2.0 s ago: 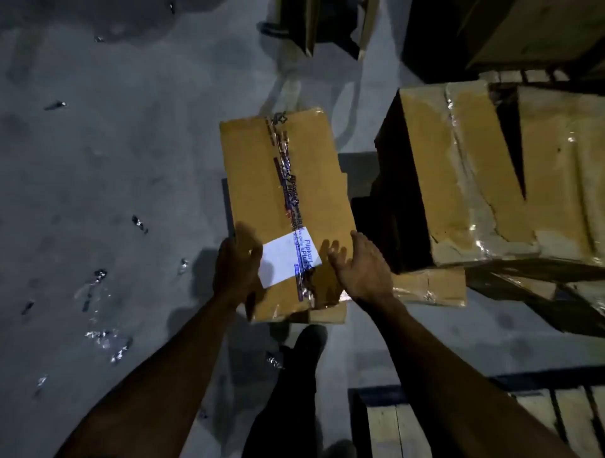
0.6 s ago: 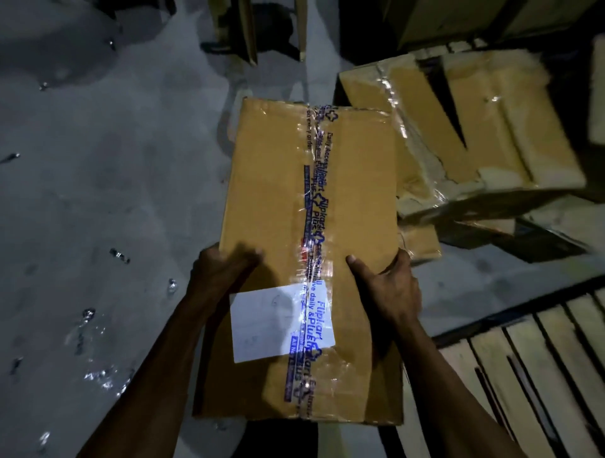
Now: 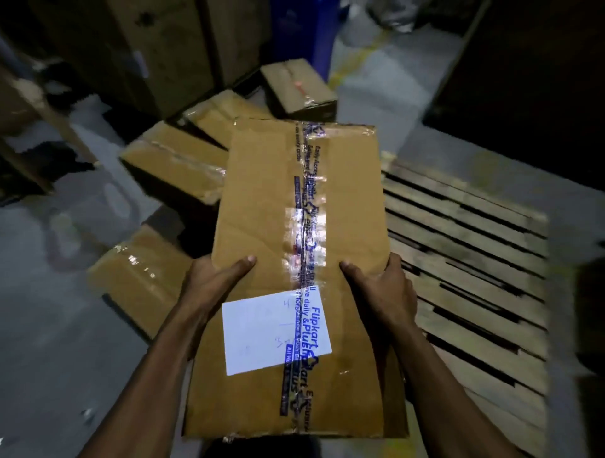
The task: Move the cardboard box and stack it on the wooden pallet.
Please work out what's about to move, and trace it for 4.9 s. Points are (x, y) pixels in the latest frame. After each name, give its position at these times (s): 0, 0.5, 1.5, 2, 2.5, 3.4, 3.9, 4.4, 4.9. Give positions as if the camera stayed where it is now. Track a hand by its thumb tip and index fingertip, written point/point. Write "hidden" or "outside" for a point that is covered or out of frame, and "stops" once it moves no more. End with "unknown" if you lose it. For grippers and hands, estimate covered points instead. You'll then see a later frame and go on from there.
cardboard box with white label and blue printed tape: (301, 274) (410, 260) (566, 193) (569, 180) (543, 207) (505, 236) (517, 227) (519, 231) (520, 232)
left hand: (254, 260)/(244, 261) (400, 209)/(381, 213) outside/(585, 134) outside/(575, 123) (579, 166)/(542, 172) (513, 220)/(494, 211) (506, 257)/(493, 237) (504, 265)/(498, 242) (505, 265)/(499, 242)
right hand: (344, 259)/(378, 255) (483, 242)/(515, 260) outside outside outside (557, 235)/(572, 240) (544, 282)/(564, 270) (560, 290)/(569, 275) (560, 291)/(571, 274)

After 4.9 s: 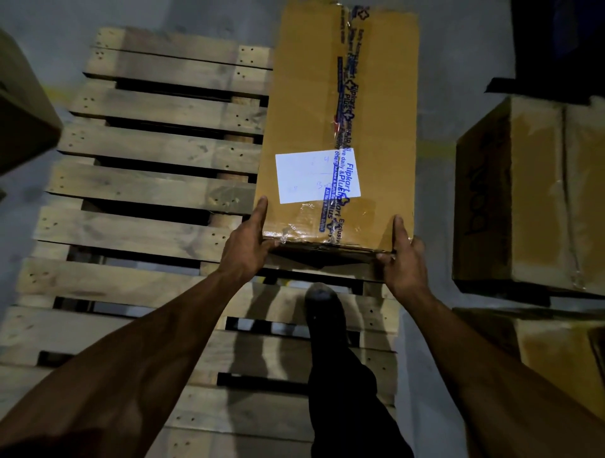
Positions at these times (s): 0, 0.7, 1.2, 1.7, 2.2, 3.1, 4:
cardboard box with white label and blue printed tape: (342, 130) (349, 135) (347, 129) (349, 134) (346, 149) stops
left hand: (277, 242)/(259, 194) (286, 245)/(270, 202) (288, 242)/(270, 195) (283, 252)/(266, 215) outside/(65, 439) unknown
right hand: (386, 254)/(402, 214) (394, 257)/(414, 224) (395, 251)/(413, 218) (384, 283)/(403, 241) outside/(287, 407) unknown

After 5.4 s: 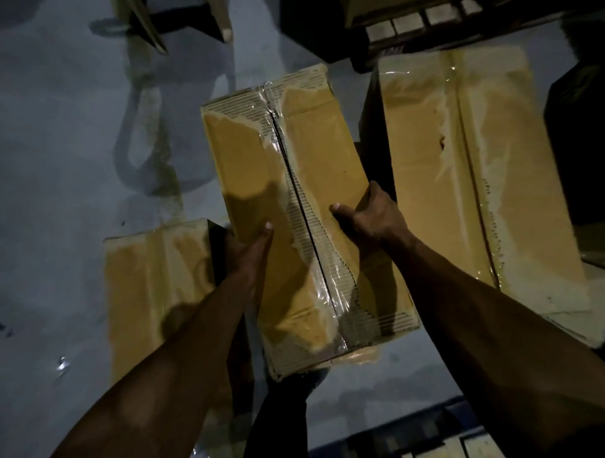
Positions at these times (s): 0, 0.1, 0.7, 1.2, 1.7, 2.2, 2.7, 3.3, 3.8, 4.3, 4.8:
torn cardboard box with exposed corrugation: (302, 222) (303, 222) (310, 257) (321, 432) outside outside outside hidden outside outside outside
left hand: (272, 220)/(241, 228) (271, 223)/(248, 230) (251, 271)/(242, 282) outside unknown
right hand: (330, 202)/(360, 189) (332, 204)/(363, 187) (343, 257)/(387, 242) outside unknown

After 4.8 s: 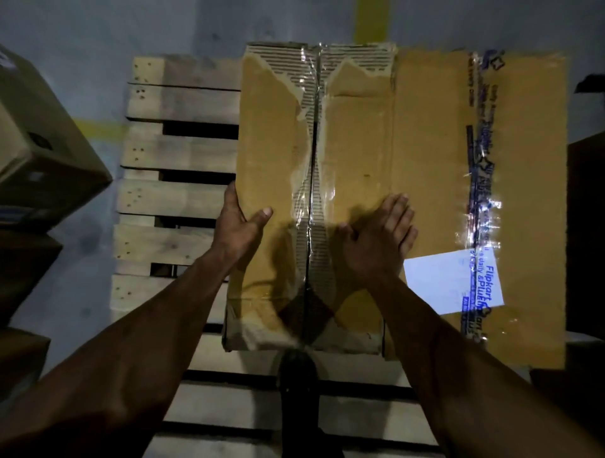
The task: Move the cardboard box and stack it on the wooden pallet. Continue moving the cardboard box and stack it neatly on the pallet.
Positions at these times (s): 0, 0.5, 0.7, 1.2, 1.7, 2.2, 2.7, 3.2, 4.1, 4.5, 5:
torn cardboard box with exposed corrugation: (312, 194) (318, 187) (319, 184) (320, 181) (318, 172) (313, 168) (313, 168) (318, 169) (313, 186) stops
left hand: (268, 211)/(240, 182) (271, 261)/(246, 222) (263, 330)/(240, 283) (248, 340)/(237, 295) (257, 333)/(254, 288) (296, 319)/(321, 284) (291, 329)/(304, 283) (259, 325)/(272, 280) unknown
right hand: (344, 222)/(398, 196) (344, 292)/(367, 252) (338, 339)/(365, 296) (373, 349)/(367, 311) (370, 355)/(380, 313) (406, 348)/(400, 300) (383, 339)/(389, 292) (368, 331)/(369, 292) unknown

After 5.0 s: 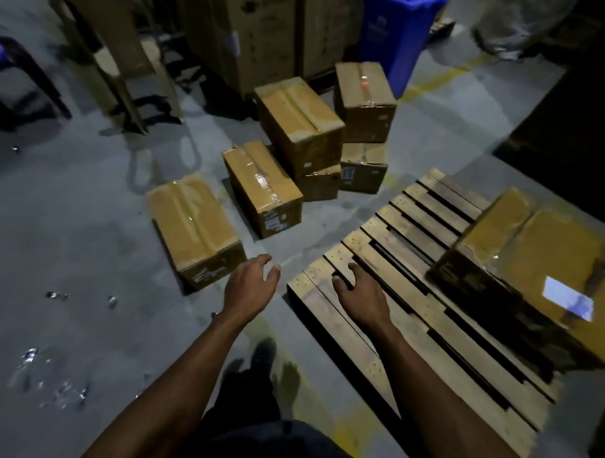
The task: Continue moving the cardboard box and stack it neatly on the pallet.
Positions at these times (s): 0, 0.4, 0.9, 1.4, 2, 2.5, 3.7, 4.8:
worn cardboard box with yellowish tape: (300, 121) (300, 121) (300, 121) (300, 121) (295, 119) (297, 127) (314, 133) (362, 153)
left hand: (276, 264)/(269, 255) (241, 199)/(238, 198) (271, 139)/(266, 141) (289, 107)/(282, 111) (284, 108)/(275, 116) (287, 116)/(278, 125) (289, 102)/(285, 101) (345, 99)/(344, 103)
right hand: (336, 275)/(351, 263) (287, 210)/(305, 207) (305, 144)/(321, 145) (320, 103)/(329, 107) (313, 103)/(324, 101) (312, 106)/(324, 106) (331, 109)/(354, 122) (384, 133)/(408, 159)

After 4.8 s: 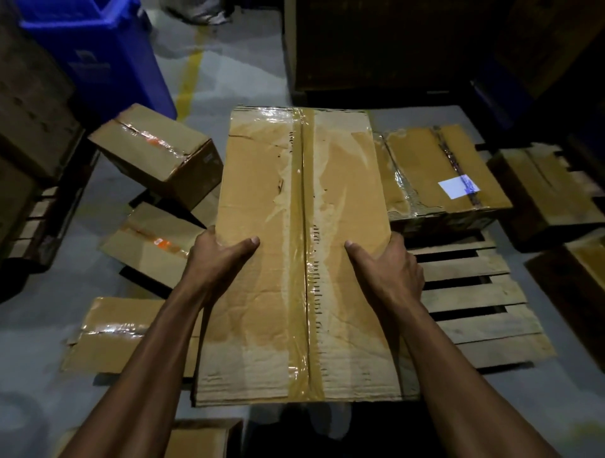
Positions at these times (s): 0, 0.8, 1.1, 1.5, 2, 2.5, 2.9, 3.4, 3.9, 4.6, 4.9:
worn cardboard box with yellowish tape: (302, 253) (387, 155) (373, 138) (354, 132) (343, 155) (336, 177) (336, 184) (335, 185) (338, 186) stops
left hand: (259, 238)/(240, 230) (360, 129)/(334, 132) (345, 116)/(320, 121) (332, 105)/(303, 117) (325, 142)/(306, 148) (320, 173)/(304, 174) (319, 180)/(305, 182) (328, 201)/(306, 191) (331, 237)/(314, 215) (330, 230)/(311, 210) (329, 231)/(311, 211)
right hand: (349, 238)/(384, 236) (444, 121)/(466, 129) (427, 102)/(449, 108) (395, 104)/(415, 110) (372, 137)/(384, 144) (361, 165)/(374, 166) (359, 180)/(374, 174) (369, 205)/(370, 190) (382, 230)/(386, 207) (382, 223)/(387, 207) (380, 226)/(374, 207)

